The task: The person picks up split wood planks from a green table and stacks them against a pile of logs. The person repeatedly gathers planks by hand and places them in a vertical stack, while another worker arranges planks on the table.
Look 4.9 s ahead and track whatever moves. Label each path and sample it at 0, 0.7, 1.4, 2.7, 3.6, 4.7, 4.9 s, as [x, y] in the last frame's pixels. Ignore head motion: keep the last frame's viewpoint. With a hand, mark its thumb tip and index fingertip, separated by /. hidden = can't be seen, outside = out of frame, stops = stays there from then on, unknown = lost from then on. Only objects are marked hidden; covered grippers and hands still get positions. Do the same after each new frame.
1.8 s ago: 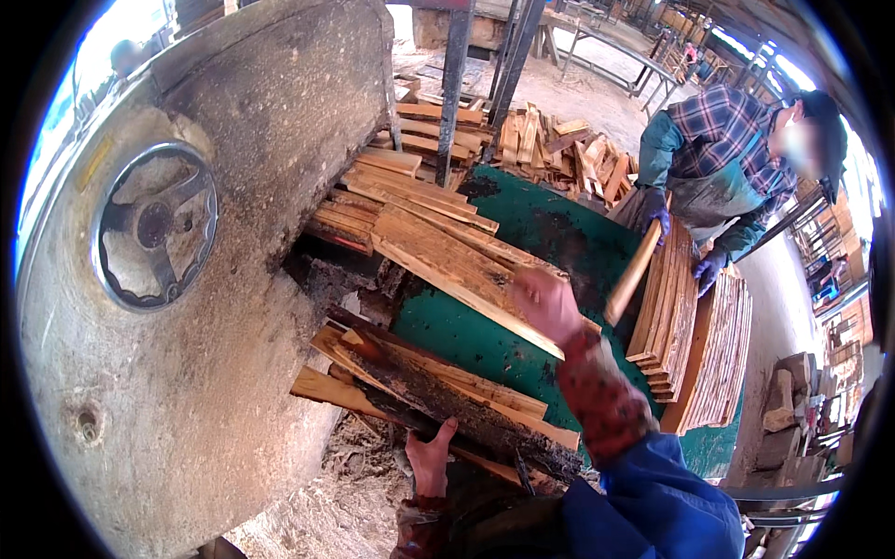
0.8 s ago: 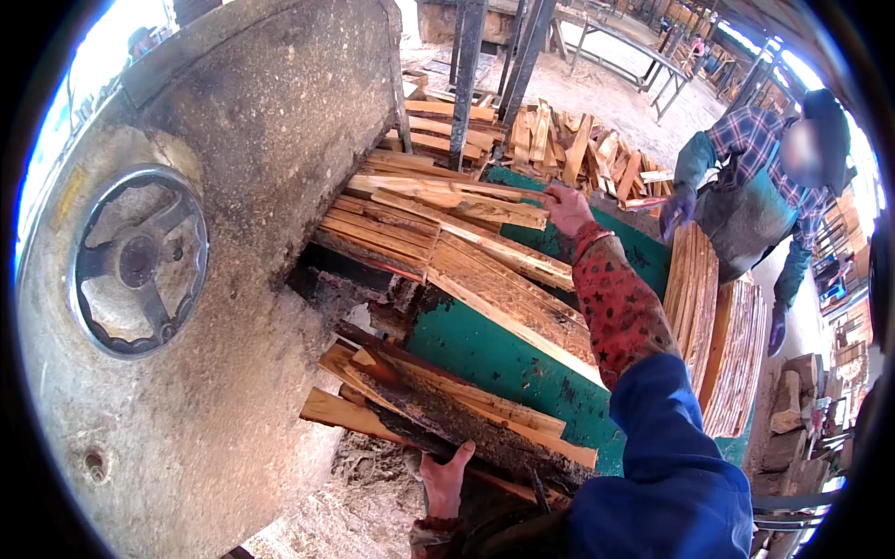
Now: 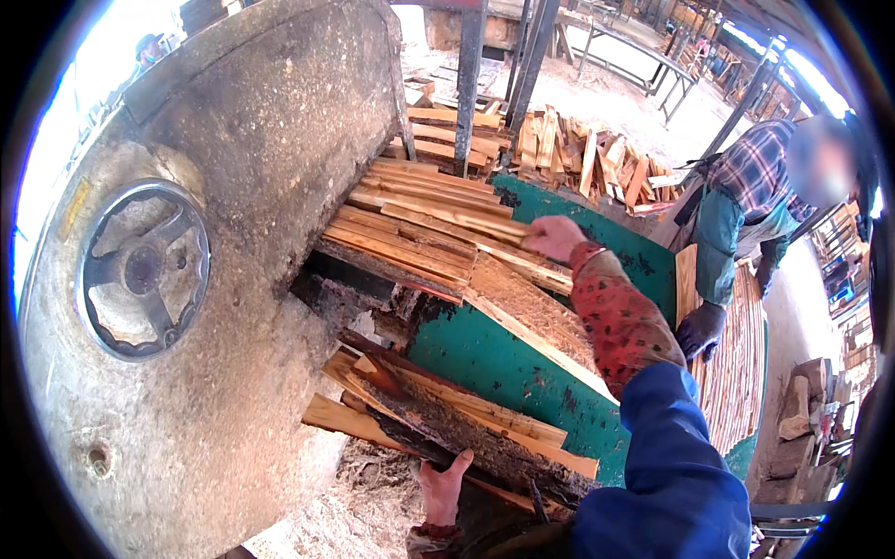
bundle of bark-edged planks: [447, 419] [452, 427] [447, 443] [447, 428] [472, 438] [439, 425] [444, 424]
long pale plank with a rotten patch: [454, 221] [562, 250] [461, 399] [554, 395] outside hidden hidden
flat slab with pale face and bark back: [389, 268] [389, 268] [389, 268] [389, 268] [389, 268] [514, 374] [517, 371]
left hand: [470, 453]/[450, 444] [461, 449]/[444, 442] [463, 447]/[448, 437] [463, 442]/[444, 435] [447, 429]/[441, 423] [462, 445]/[446, 438] [462, 445]/[447, 436]
right hand: [529, 242]/[536, 234] [665, 330]/[675, 323] [563, 464]/[562, 444] [578, 505]/[556, 476] outside [473, 395]/[476, 360] [490, 384]/[497, 341]

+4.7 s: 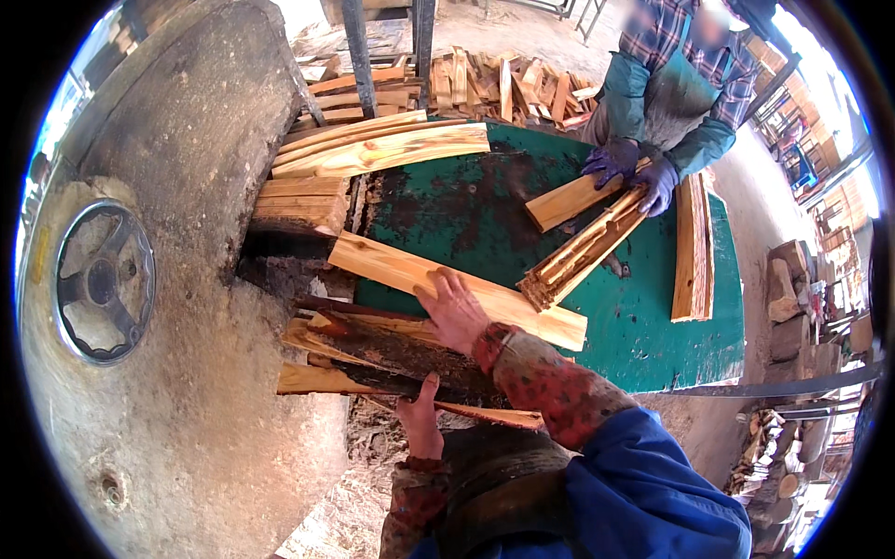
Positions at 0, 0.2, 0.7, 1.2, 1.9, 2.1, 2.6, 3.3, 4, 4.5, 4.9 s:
bundle of bark-edged planks: [406, 363] [410, 361] [426, 362] [423, 364] [404, 365] [404, 365] [417, 362] [431, 368] stops
flat slab with pale face and bark back: [456, 291] [463, 289] [448, 286] [487, 249] [352, 311] [341, 314] [363, 310] hidden hidden hidden hidden
reddish bark-backed slab: hidden hidden [295, 243] [295, 243] [295, 243] [296, 256] [318, 248] [457, 298] [450, 317] stops
bunch of ragged split planks: [598, 268] [598, 268] [598, 268] [598, 268] [598, 268] [598, 268] [598, 268] [598, 268] [610, 278] [622, 292] [609, 315]
left hand: [432, 376]/[418, 376] [431, 376]/[418, 373] [434, 376]/[414, 371] [439, 377]/[425, 373] [447, 377]/[428, 370] [449, 376]/[433, 370] [444, 378]/[422, 372] [406, 384]/[404, 388] [402, 388]/[393, 389] stops
right hand: [428, 324]/[420, 288] [445, 311]/[439, 268] [476, 300]/[478, 296] [527, 268]/[529, 259] [397, 311]/[389, 292] [377, 284]/[360, 256] [403, 270]/[394, 254] [536, 372]/[529, 342] [610, 280]/[619, 251] [624, 330]/[616, 276] [631, 368]/[642, 327]

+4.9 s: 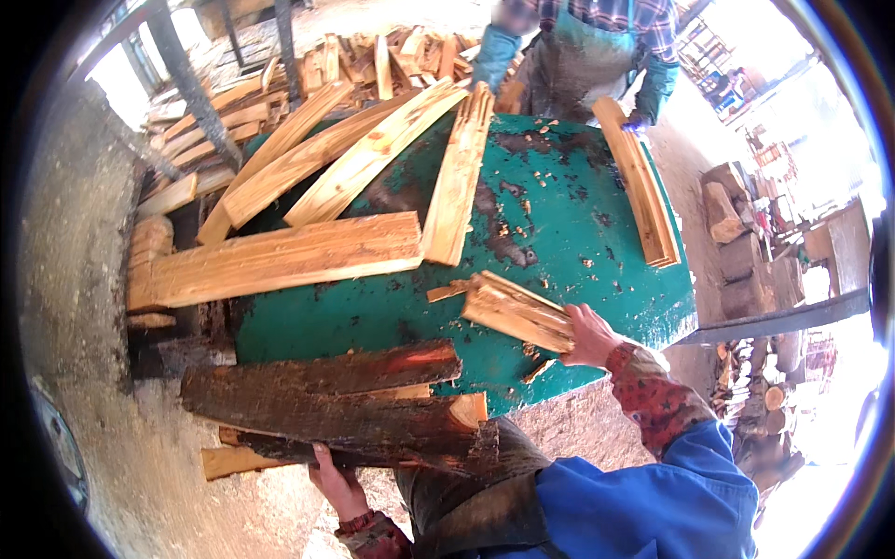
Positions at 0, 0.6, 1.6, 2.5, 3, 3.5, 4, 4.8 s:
bundle of bark-edged planks: [340, 422] [331, 417] [297, 429] [311, 415] [309, 416] [334, 415] [328, 415] [321, 412]
reddish bark-backed slab: [324, 375] [278, 402] [224, 420] [216, 421] [211, 421] hidden hidden hidden
bunch of ragged split planks: [520, 313] [387, 360] [260, 439] [305, 433] [300, 432] [330, 434] [336, 431] [318, 433]
dark bark slab: hidden [149, 340] [149, 340] [149, 340] [176, 331] [236, 381] [298, 397] [296, 396]
left hand: [316, 445]/[313, 436] [328, 435]/[328, 429] [325, 445]/[333, 426] [343, 442]/[333, 429] [341, 441]/[333, 430] [338, 444]/[329, 432] [318, 447]/[322, 434] [316, 453]/[320, 434]
right hand: [563, 359]/[567, 310] [480, 399]/[465, 326] [328, 430]/[308, 399] [285, 380]/[261, 346] [243, 315]/[235, 296] [381, 376]/[375, 340] [394, 437]/[377, 402] [413, 456]/[383, 421]

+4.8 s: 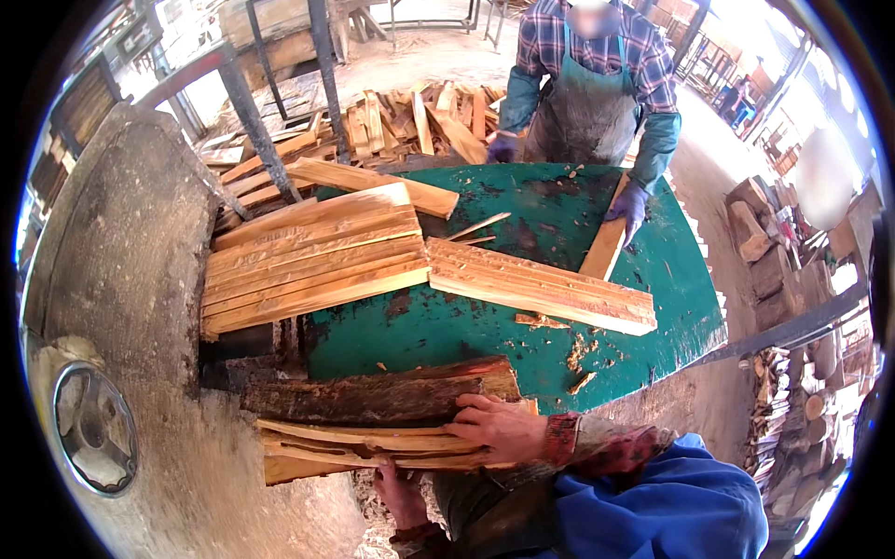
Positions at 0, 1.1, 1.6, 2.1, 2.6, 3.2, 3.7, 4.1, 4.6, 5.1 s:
bundle of bark-edged planks: [389, 423] [372, 425] [369, 425] [364, 426] [375, 426] [367, 428] [399, 420] [394, 422] [402, 429] [407, 429]
bunch of ragged split planks: [385, 443] [399, 437] [379, 435] [375, 435] [389, 434] [378, 434] [401, 439] [411, 440] [413, 445] [411, 449]
dark bark slab: [380, 394] [288, 422] [293, 413] [282, 411] [317, 410] [294, 408] [367, 396] [360, 406] hidden hidden
dark bark slab with red tip: hidden [198, 356] [198, 356] [198, 356] [208, 353] [228, 356] [271, 346] [313, 371] [344, 405] [402, 402]
left hand: [381, 461]/[382, 449] [406, 448]/[400, 441] [411, 444]/[398, 440] [415, 445]/[398, 439] [413, 446]/[398, 442] [413, 445]/[399, 441] [400, 452]/[392, 448] [405, 451]/[398, 444] [397, 459]/[394, 451] [379, 461]/[381, 452]
right hand: [474, 458]/[449, 426] [403, 410]/[388, 383] [273, 348]/[259, 303] [287, 351]/[275, 314] [286, 328]/[294, 309] [284, 345]/[279, 329] [365, 345]/[362, 328] [474, 350]/[471, 330] [509, 394]/[502, 372] [530, 387]/[535, 371]

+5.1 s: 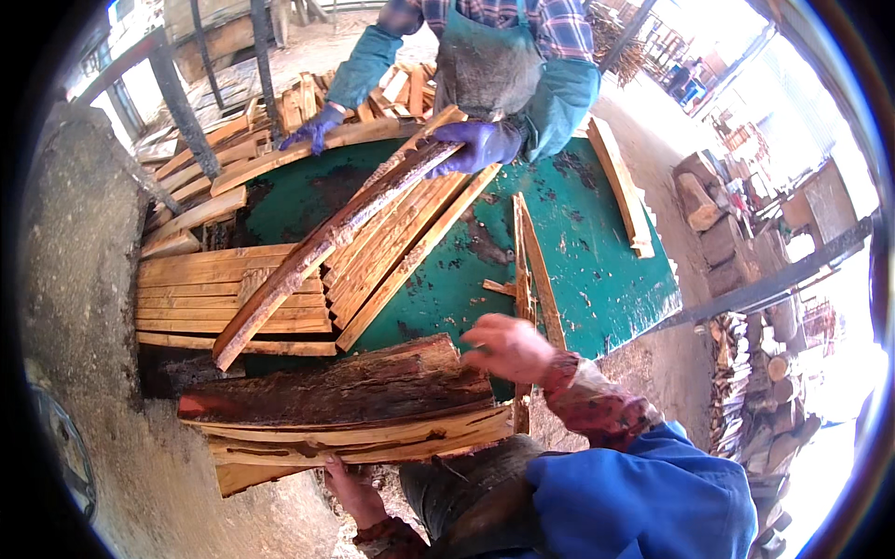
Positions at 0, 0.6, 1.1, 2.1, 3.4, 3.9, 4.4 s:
bundle of bark-edged planks: [350, 419] [347, 415] [346, 423] [331, 415] [335, 447] [347, 465] [382, 465]
bunch of ragged split planks: [357, 440] [349, 440] [355, 442] [347, 435] [345, 475] [358, 488] [372, 496]
dark bark slab with red tip: [336, 391] [344, 396] [330, 402] [275, 404] [319, 469] [339, 482] [386, 473]
narrow split wood strips: [531, 286] [538, 301] [548, 287] [270, 379] [325, 399] [348, 415] [386, 437]
left hand: [324, 456]/[327, 446] [319, 456]/[323, 446] [333, 457]/[333, 448] [340, 451]/[338, 441] [322, 482]/[335, 454] [329, 494]/[344, 467] [342, 505]/[362, 479]
right hand: [470, 365]/[474, 347] [527, 345]/[560, 306] [560, 353]/[574, 334] [349, 397]/[339, 353] [377, 461]/[375, 405] [395, 480]/[394, 432] [424, 503]/[415, 453]

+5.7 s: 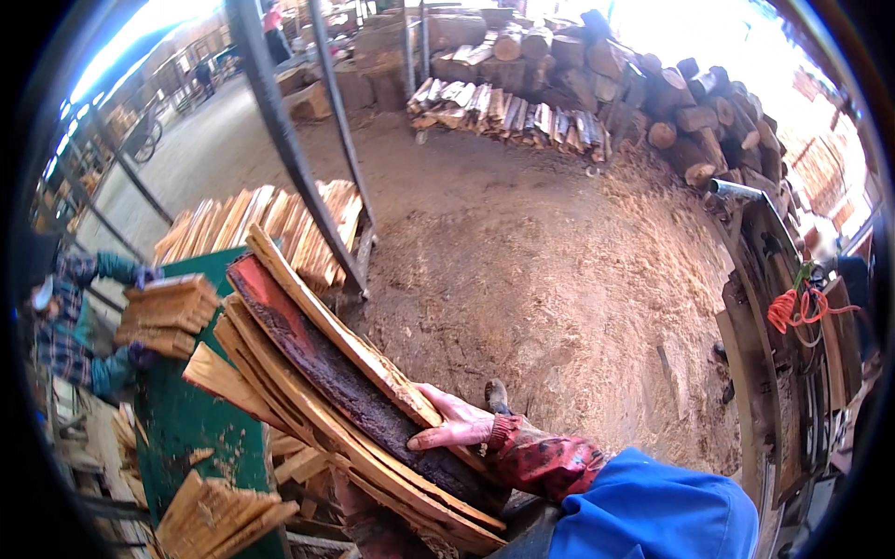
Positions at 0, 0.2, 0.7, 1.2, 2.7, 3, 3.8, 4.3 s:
bundle of bark-edged planks: [350, 391] [402, 338] [458, 235] [470, 167] [554, 104] [566, 108] [527, 105] [516, 120]
bunch of ragged split planks: [343, 426] [390, 368] [446, 252] [456, 178] [547, 106] [558, 109] [523, 105] [511, 119]
dark bark slab with red tip: [350, 384] [404, 325] [460, 228] [473, 161] [564, 102] [575, 106] [537, 104] [525, 118]
narrow split wood strips: [357, 342] [413, 296] [468, 212] [485, 161] [578, 120] [586, 124] [545, 114] [548, 123]
left hand: [327, 467]/[344, 438] [364, 403]/[379, 382] [415, 274]/[428, 272] [435, 184]/[446, 194] [541, 99]/[545, 112] [553, 102]/[556, 115] [518, 97]/[517, 109] [509, 123]/[495, 118]
right hand: [411, 446]/[399, 385] [460, 378]/[452, 331] [498, 252]/[495, 236] [491, 175]/[497, 171] [564, 107]/[566, 113] [575, 109]/[576, 116] [537, 106]/[540, 115] [519, 131]/[531, 128]

